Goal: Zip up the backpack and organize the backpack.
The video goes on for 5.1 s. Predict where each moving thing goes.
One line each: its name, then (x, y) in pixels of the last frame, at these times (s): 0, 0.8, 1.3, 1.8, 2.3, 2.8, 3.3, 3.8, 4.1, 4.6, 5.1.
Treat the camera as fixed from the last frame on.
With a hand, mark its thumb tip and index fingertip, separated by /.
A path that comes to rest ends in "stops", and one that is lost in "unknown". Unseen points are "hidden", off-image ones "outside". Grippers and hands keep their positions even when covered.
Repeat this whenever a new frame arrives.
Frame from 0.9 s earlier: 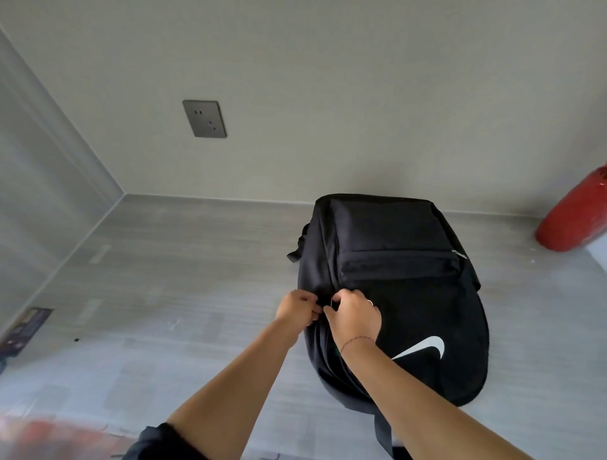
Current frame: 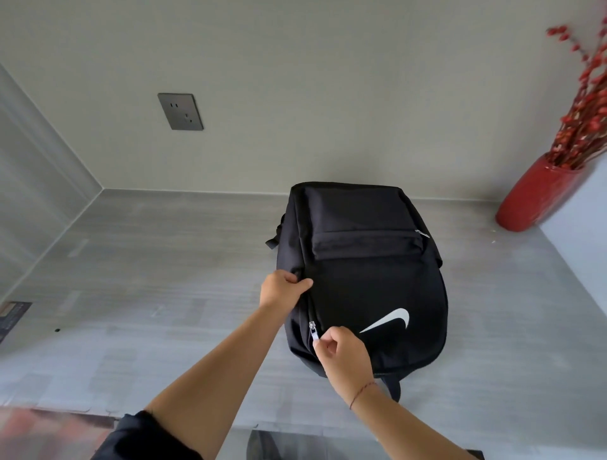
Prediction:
black Nike backpack: (362, 275) (353, 279) (357, 281) (359, 279) (372, 276) (378, 276) (380, 276) (378, 276) (377, 278) (369, 277) (373, 274)
left hand: (313, 280)/(297, 286) (311, 305)/(296, 308) (331, 375)/(334, 365) (411, 366)/(402, 338) (427, 340)/(415, 335) (463, 349)/(443, 339) (460, 361)/(439, 343) (438, 359)/(429, 357) (429, 379)/(431, 366) (465, 322)/(441, 298) (445, 305)/(450, 299)
right hand: (318, 337)/(324, 351) (373, 380)/(378, 395) (372, 368)/(372, 375) (439, 361)/(437, 369) (453, 327)/(455, 337) (474, 352)/(474, 364) (469, 364)/(484, 372) (474, 355)/(477, 364) (480, 310)/(488, 322) (461, 275)/(467, 286) (458, 260)/(467, 269)

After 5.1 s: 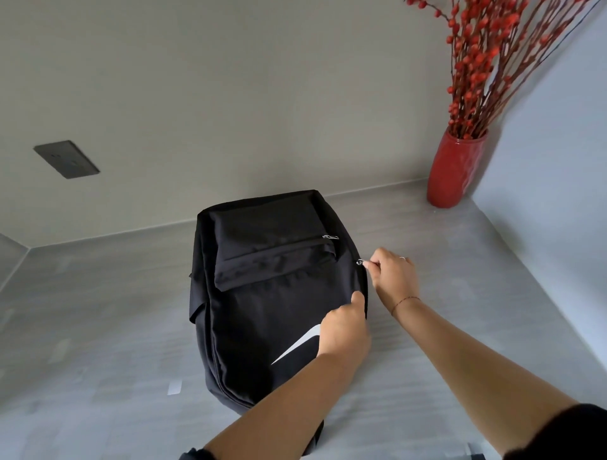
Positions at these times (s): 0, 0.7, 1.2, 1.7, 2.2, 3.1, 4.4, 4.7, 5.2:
black Nike backpack: (278, 294) (277, 299) (258, 301) (199, 256) (220, 223) (232, 217) (241, 220) (233, 214) (247, 188)
left hand: (351, 313)/(355, 306) (249, 343)/(223, 372) (197, 348)/(191, 345) (109, 203)/(108, 203) (103, 168)/(117, 193) (244, 203)/(219, 179) (213, 265)/(158, 236) (171, 247)/(165, 229) (168, 184)/(180, 182)
right hand: (368, 259)/(376, 267) (335, 293)/(341, 295) (319, 301)/(323, 298) (269, 257)/(259, 257) (286, 186)/(272, 194) (285, 229)/(287, 216) (284, 176)/(300, 146) (279, 157)/(276, 165) (311, 166)/(308, 174)

